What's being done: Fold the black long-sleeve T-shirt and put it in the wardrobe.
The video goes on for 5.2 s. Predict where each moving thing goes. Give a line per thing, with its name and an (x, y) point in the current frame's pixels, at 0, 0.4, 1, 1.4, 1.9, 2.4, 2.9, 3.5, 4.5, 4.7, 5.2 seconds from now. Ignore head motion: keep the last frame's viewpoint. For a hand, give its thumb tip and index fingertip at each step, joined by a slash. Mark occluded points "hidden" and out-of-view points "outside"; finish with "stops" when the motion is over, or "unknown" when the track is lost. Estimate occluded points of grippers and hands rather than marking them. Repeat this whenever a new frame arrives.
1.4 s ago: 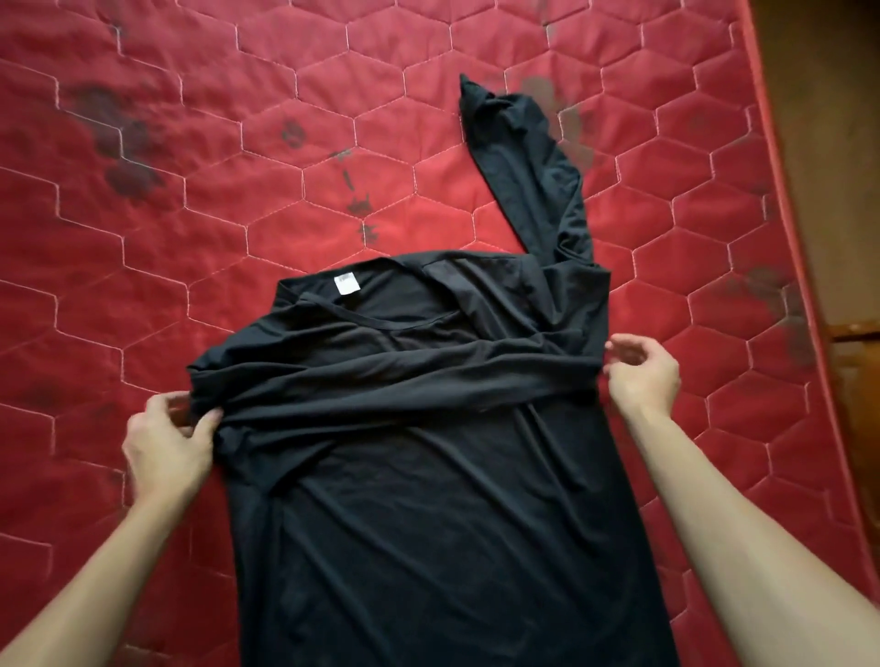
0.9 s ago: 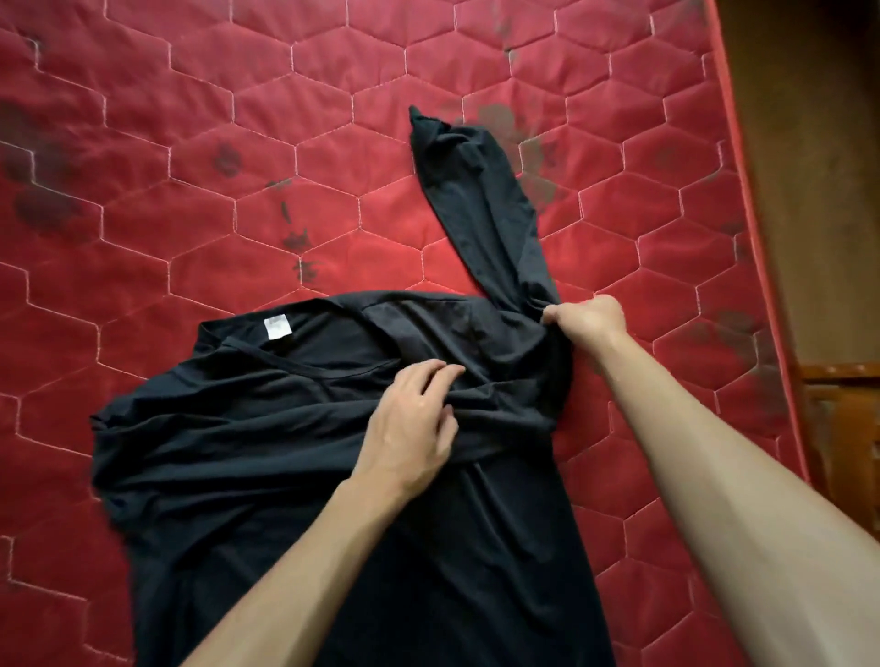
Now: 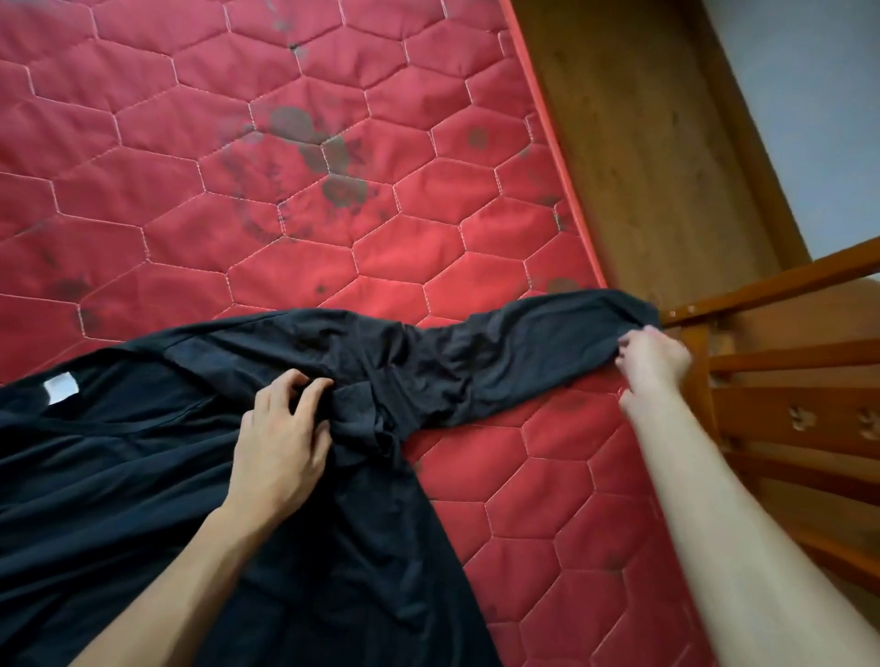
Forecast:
black long-sleeve T-shirt: (186, 516) (188, 515) (127, 620) (142, 630) (190, 625) (207, 664) outside (48, 635) outside outside outside
left hand: (319, 432)/(320, 385) (322, 430)/(322, 384) (281, 420)/(296, 387) outside outside outside outside outside outside outside outside
right hand: (621, 335)/(625, 327) (586, 336)/(616, 352) (278, 438)/(269, 439) (119, 618)/(57, 636) (371, 623)/(408, 558) outside outside (314, 424)/(314, 410) outside outside (102, 660)/(131, 643)

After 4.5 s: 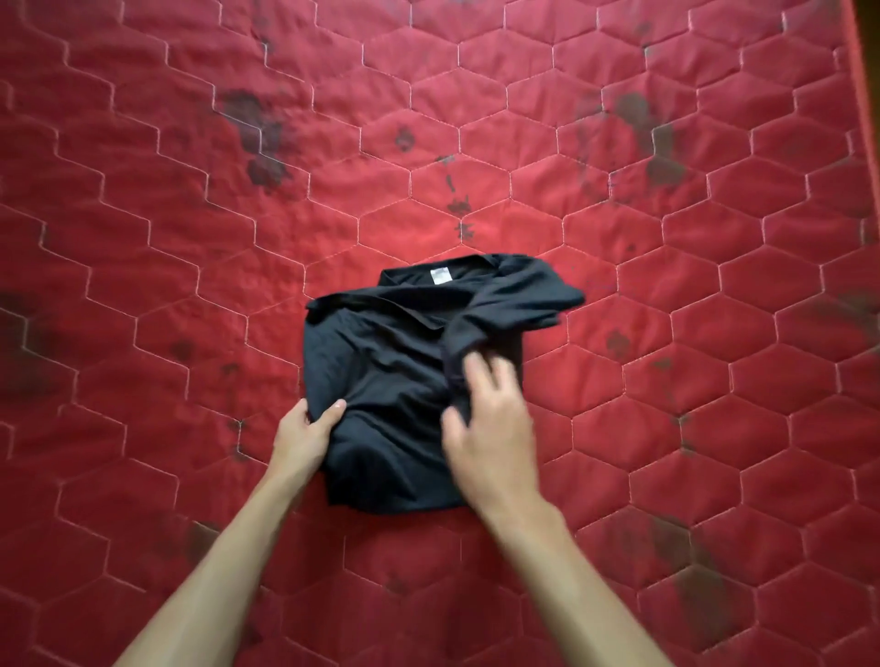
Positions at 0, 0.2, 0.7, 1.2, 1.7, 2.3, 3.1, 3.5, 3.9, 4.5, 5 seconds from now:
black long-sleeve T-shirt: (419, 382) (399, 381) (395, 396) (384, 384) (391, 388) (376, 528) hidden hidden hidden hidden hidden
left hand: (344, 404)/(340, 406) (314, 379)/(329, 406) (376, 467)/(363, 469) (255, 386)/(315, 401) (355, 387)/(312, 411) (225, 487)/(265, 455) unknown
right hand: (452, 409)/(460, 362) (331, 495)/(320, 427) (457, 468)/(464, 468) (494, 332)/(477, 356) (443, 392)/(458, 406) (535, 547)/(491, 497) unknown

